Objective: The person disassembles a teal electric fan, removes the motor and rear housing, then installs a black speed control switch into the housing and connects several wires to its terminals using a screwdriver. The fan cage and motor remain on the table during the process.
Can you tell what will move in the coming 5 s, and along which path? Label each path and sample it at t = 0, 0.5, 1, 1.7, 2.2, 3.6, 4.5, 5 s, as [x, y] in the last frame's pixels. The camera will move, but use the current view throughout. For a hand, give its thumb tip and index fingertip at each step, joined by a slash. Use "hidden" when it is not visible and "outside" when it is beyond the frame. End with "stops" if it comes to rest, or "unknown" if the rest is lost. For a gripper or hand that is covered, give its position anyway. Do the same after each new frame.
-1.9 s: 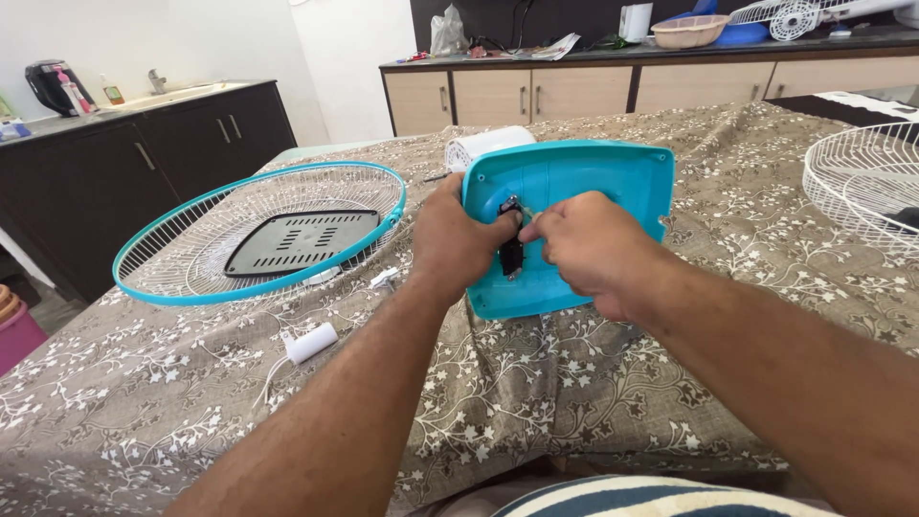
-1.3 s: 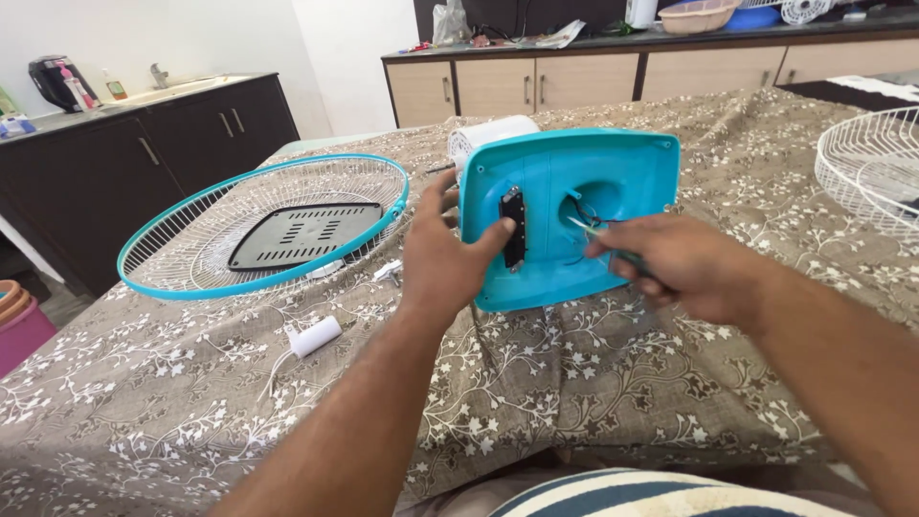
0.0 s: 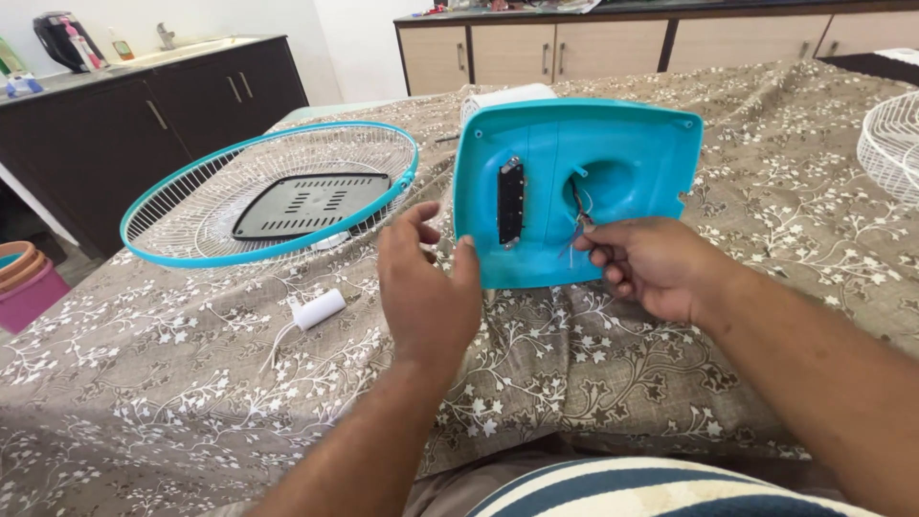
bundle of colored wires: [582, 211] [587, 219] [572, 214] [559, 221] [565, 228] [562, 224] [562, 226] [571, 223]
left hand: [470, 244]/[438, 206] [584, 252]/[575, 241] [557, 223]/[573, 233] [533, 257]/[539, 255] [535, 264]/[542, 270] [567, 255]/[575, 273] [582, 283]/[585, 302] [568, 259]/[571, 266]
right hand: [592, 234]/[583, 250] [600, 245]/[592, 261] [597, 240]/[591, 269] [577, 223]/[567, 248] [573, 262]/[568, 272] [588, 262]/[575, 273] [583, 255]/[573, 269] [591, 257]/[583, 266]

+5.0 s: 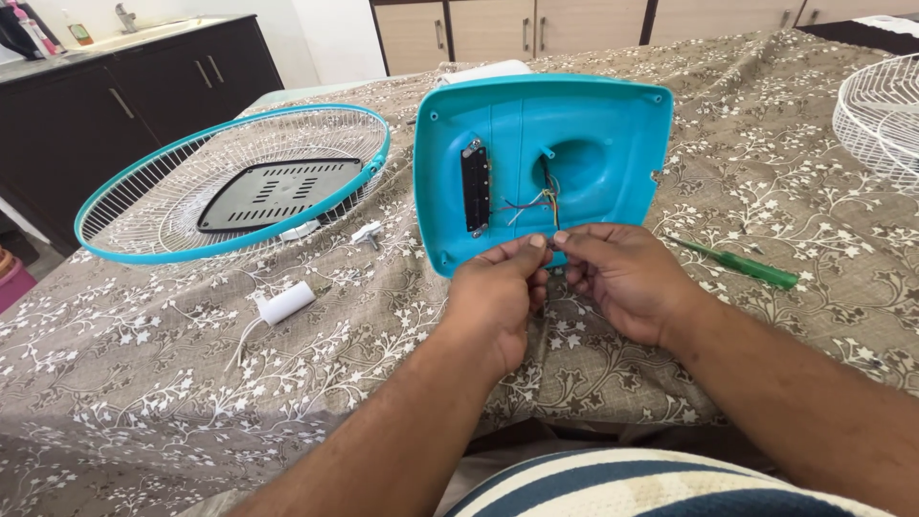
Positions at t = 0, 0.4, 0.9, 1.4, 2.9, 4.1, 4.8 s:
left hand: [543, 239]/[546, 246] [539, 234]/[553, 244] [534, 241]/[545, 252] [543, 245]/[551, 264] [557, 237]/[570, 250] [538, 231]/[565, 253] [554, 230]/[567, 241]
right hand: [567, 235]/[559, 246] [562, 242]/[558, 237] [557, 250]/[552, 237] [557, 251]/[548, 242] [592, 210]/[578, 217] [573, 233]/[562, 237] [582, 227]/[571, 233]

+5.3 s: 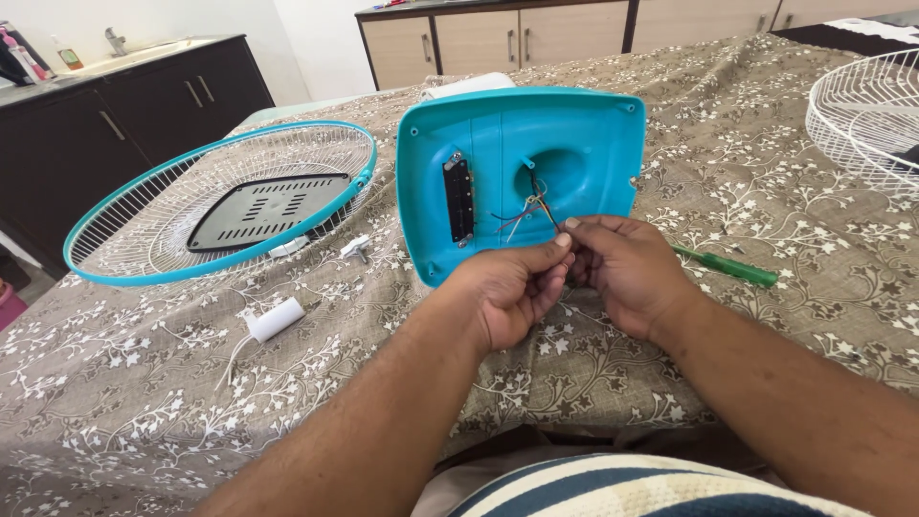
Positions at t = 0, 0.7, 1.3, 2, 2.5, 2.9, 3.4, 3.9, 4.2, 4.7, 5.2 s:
left hand: [563, 240]/[565, 248] [566, 237]/[574, 248] [571, 248]/[559, 254] [565, 259]/[552, 254] [552, 248]/[553, 254] [545, 239]/[550, 260] [547, 253]/[548, 255] [543, 243]/[523, 227] [544, 235]/[532, 222] [544, 231]/[537, 235] [529, 229]/[535, 241]
right hand: [571, 220]/[564, 230] [555, 215]/[560, 233] [556, 214]/[549, 232] [563, 214]/[556, 233] [561, 213]/[555, 235] [566, 211]/[560, 223] [556, 244]/[549, 233] [557, 233]/[551, 223] [556, 235]/[552, 225] [552, 236]/[548, 224] [542, 230]/[537, 217]

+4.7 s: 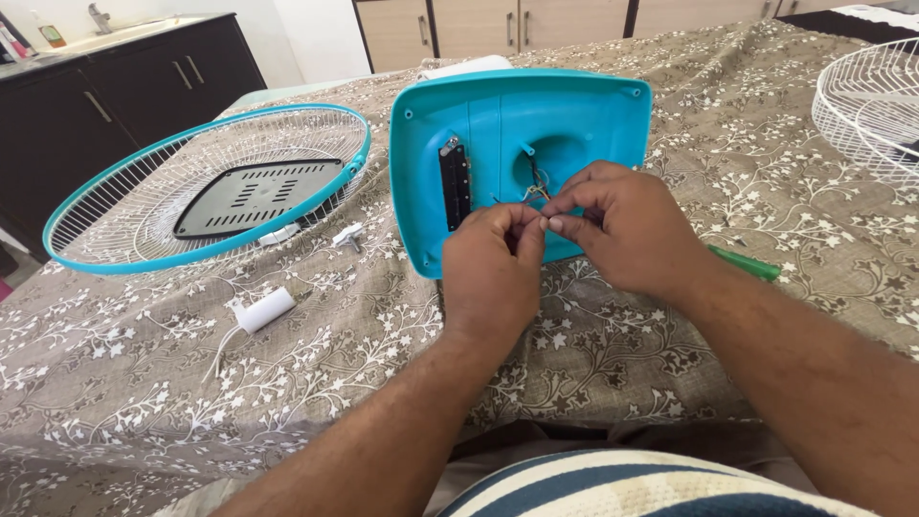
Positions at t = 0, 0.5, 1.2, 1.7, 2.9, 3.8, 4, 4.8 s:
bundle of colored wires: [534, 192] [521, 197] [498, 212] [478, 208] [500, 210] [500, 207] [500, 204] [482, 212]
left hand: [543, 222]/[535, 225] [527, 219]/[533, 231] [429, 231]/[380, 206] [443, 247]/[398, 210] stops
right hand: [551, 226]/[547, 214] [540, 220]/[535, 207] [513, 220]/[508, 209] [484, 204]/[485, 199] [478, 212]/[489, 207] [476, 210]/[486, 206] [474, 208]/[482, 204] [482, 207]/[487, 194]

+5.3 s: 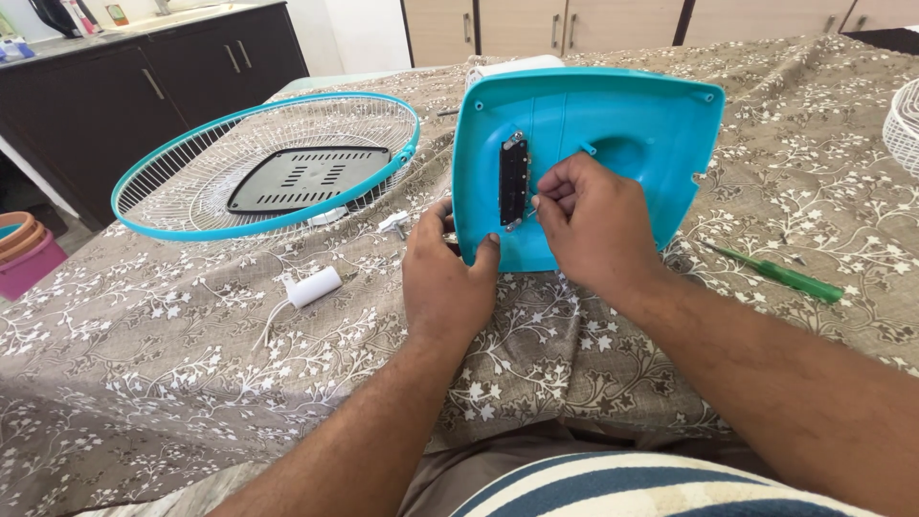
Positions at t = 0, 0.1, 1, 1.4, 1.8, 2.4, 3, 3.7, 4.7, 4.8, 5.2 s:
bundle of colored wires: [533, 207] [533, 207] [533, 199] [533, 198] [533, 197] [528, 214] [543, 208] [567, 191] [561, 184] stops
right hand: [538, 199]/[545, 189] [536, 199]/[544, 188] [529, 207]/[528, 193] [524, 210]/[521, 201] [524, 210]/[528, 201] [527, 208]/[531, 207] [539, 215]/[543, 187] [579, 190]/[575, 213] [562, 206]/[551, 195] [559, 206]/[551, 195] [548, 195]/[553, 187]

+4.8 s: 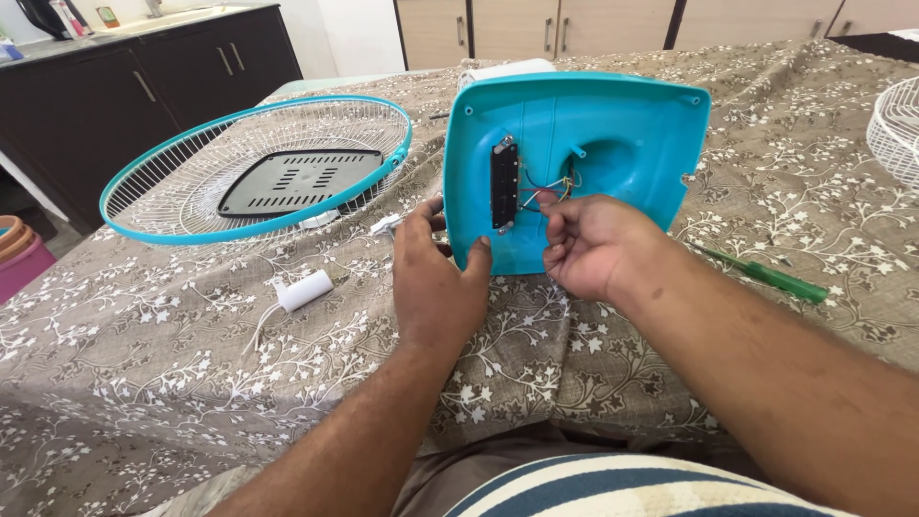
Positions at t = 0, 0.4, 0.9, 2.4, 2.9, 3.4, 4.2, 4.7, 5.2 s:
right hand: [551, 209]/[543, 198] [540, 199]/[545, 190] [543, 201]/[575, 200] [529, 204]/[533, 196] stops

